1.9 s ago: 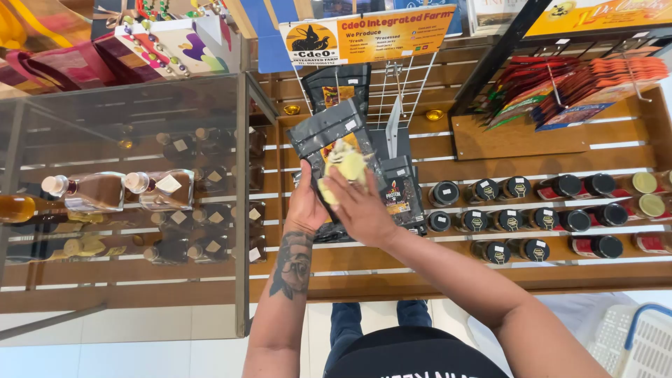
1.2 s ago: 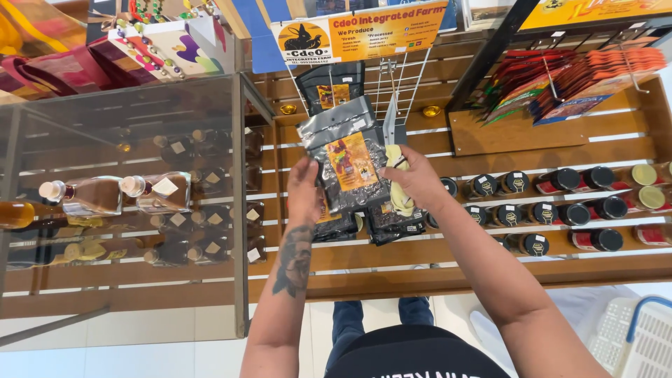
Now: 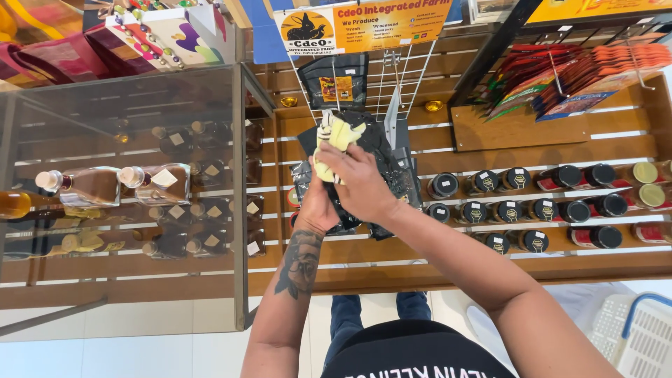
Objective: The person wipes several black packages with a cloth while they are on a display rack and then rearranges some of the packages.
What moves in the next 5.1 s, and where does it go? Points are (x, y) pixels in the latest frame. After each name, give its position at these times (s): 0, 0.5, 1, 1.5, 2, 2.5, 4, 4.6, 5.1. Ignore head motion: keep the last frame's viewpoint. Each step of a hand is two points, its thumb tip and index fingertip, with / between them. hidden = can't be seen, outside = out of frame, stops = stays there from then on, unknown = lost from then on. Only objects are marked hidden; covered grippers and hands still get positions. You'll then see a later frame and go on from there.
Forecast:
yellow patterned cloth: (335, 141) (356, 184) (375, 225) (373, 221) (381, 220) (375, 173) (370, 131) (390, 148) (331, 170)
black pouch with orange label: (341, 173) (335, 159) (343, 194) (330, 197) (326, 197) stops
black pouch with orange label: (335, 86) (335, 86) (335, 86) (335, 86) (335, 86) (335, 86) (338, 120) (344, 153) (348, 163)
left hand: (304, 157)/(336, 156) (299, 155)/(335, 151) (351, 191)/(339, 181) (312, 216)/(303, 203) (312, 213)/(299, 201) (312, 164)/(298, 152) (325, 124)/(303, 108) (332, 154)/(327, 150) (316, 161)/(327, 160)
right hand: (333, 176)/(313, 155) (342, 211)/(340, 184) (366, 204)/(363, 185) (356, 202)/(356, 191) (366, 200)/(368, 190) (365, 150)/(372, 132) (361, 100)/(360, 94) (382, 116)/(381, 110) (330, 203)/(310, 182)

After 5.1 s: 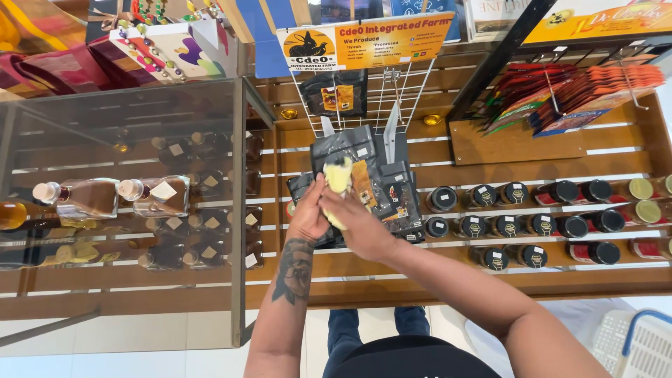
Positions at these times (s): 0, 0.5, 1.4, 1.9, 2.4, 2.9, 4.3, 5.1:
yellow patterned cloth: (337, 186) (355, 147) (410, 213) (379, 234) (414, 223) (407, 212) (395, 266) (377, 254)
black pouch with orange label: (354, 178) (340, 190) (358, 183) (344, 171) (344, 178) (342, 182) (341, 219) (325, 213)
left hand: (321, 175)/(332, 173) (320, 174)/(335, 172) (322, 172)/(318, 163) (332, 178)/(336, 173) (349, 203)/(341, 189) (353, 198)/(348, 185) (321, 233)/(318, 227) (310, 226)/(300, 221)
right hand: (336, 218)/(316, 198) (354, 168)/(340, 137) (387, 192)/(393, 177) (366, 224)/(358, 206) (395, 197)/(395, 182) (384, 199)/(381, 183) (376, 245)/(372, 237) (366, 232)/(363, 226)

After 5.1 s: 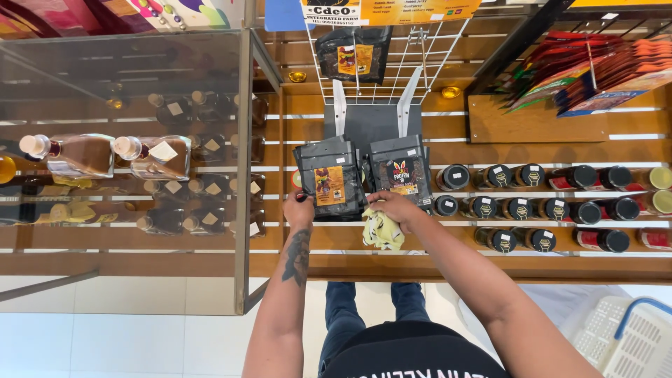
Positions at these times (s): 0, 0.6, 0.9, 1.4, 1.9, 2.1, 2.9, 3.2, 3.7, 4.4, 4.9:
yellow patterned cloth: (382, 229) (384, 159) (379, 122) (375, 94) (385, 134) (389, 140) (409, 191) (424, 185) (357, 174) (355, 157) (420, 180)
black pouch with orange label: (354, 57) (354, 57) (354, 57) (352, 46) (344, 64) (355, 92) (358, 140) (352, 160) (363, 158) (377, 161) (364, 176)
left hand: (313, 196)/(303, 191) (317, 136)/(303, 125) (321, 88)/(303, 72) (328, 50)/(319, 36) (327, 59)/(332, 55) (326, 71)/(333, 69) (335, 122)/(336, 122) (331, 156)/(337, 152) (326, 153)/(358, 158) (336, 158)/(364, 162) (327, 162)/(359, 164)
right hand: (373, 206)/(370, 199) (384, 131)/(390, 114) (382, 93)/(396, 67) (376, 67)/(396, 32) (383, 108)/(398, 82) (384, 114)/(398, 90) (397, 156)/(397, 155) (406, 169)/(411, 135) (353, 207)/(343, 180) (356, 182)/(355, 152) (423, 163)/(419, 162)

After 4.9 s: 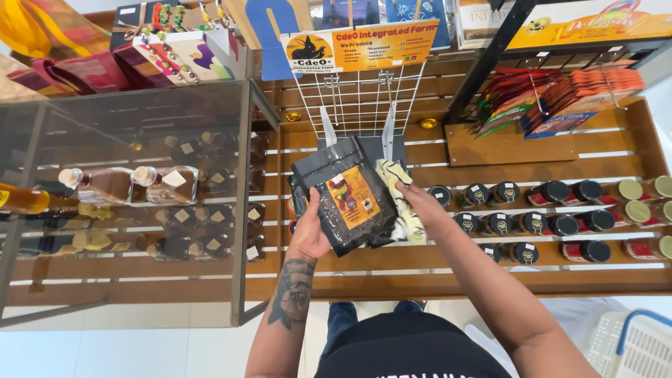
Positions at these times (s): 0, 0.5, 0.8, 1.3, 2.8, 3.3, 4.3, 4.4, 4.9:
yellow patterned cloth: (400, 200) (397, 209) (330, 244) (322, 189) (351, 177) (349, 178) (341, 166) (335, 174) (340, 173)
black pouch with orange label: (345, 195) (355, 179) (341, 186) hidden hidden hidden hidden hidden hidden
left hand: (311, 183)/(340, 185) (323, 193)/(316, 188) (301, 180)/(323, 181) unknown
right hand: (399, 183)/(399, 184) (391, 204)/(388, 180) (347, 248)/(325, 229) (330, 212)/(326, 185) (348, 178)/(357, 160) (340, 191)/(351, 171) (315, 202)/(321, 167) (315, 202)/(317, 169) (313, 177)/(320, 150)

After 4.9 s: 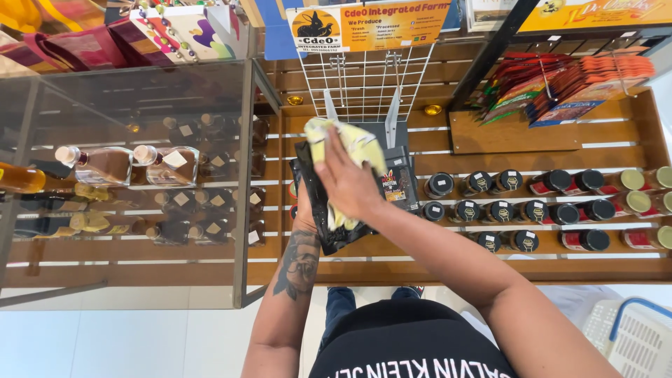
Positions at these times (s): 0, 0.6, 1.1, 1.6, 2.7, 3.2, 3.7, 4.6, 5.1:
yellow patterned cloth: (344, 158) (346, 202) (405, 209) (399, 203) (361, 181) (357, 151) (364, 144) (388, 159) (375, 164)
black pouch with orange label: hidden (336, 165) (346, 171) (346, 166) (314, 154) (348, 187) (346, 190) (341, 189) (336, 181)
right hand: (318, 160)/(324, 133) (334, 185)/(331, 198) (380, 165)/(374, 161) (377, 159)/(375, 160) (357, 208)/(333, 197) (355, 170)/(335, 148) (380, 155)/(363, 140) (384, 148)/(382, 139) (385, 165)/(366, 147)

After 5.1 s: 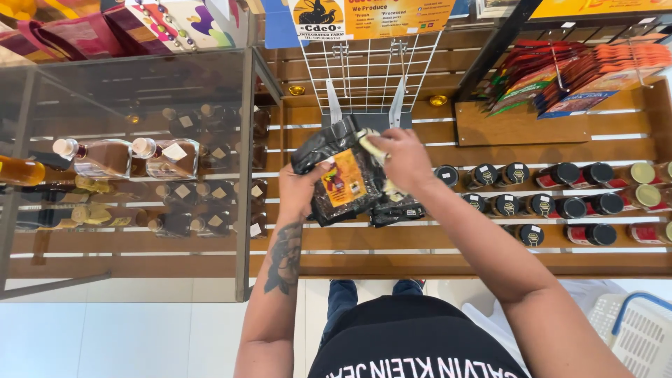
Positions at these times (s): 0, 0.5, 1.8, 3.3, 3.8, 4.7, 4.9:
yellow patterned cloth: (378, 155) (373, 191) (369, 139) (392, 140) (401, 143) (369, 163) (389, 164)
black pouch with orange label: (338, 173) (318, 161) (349, 171) (336, 151) (344, 140) (342, 135) (340, 150)
left hand: (336, 167)/(325, 161) (310, 156)/(297, 153) (345, 159)/(340, 157) (319, 129)/(317, 133) (332, 156)/(329, 143) (328, 149)/(336, 148) (318, 153)/(327, 151)
right hand: (389, 156)/(369, 138) (387, 197)/(369, 187) (360, 151)/(332, 139) (376, 112)/(374, 99) (383, 109)/(384, 103) (354, 177)/(350, 165) (385, 153)/(382, 142)

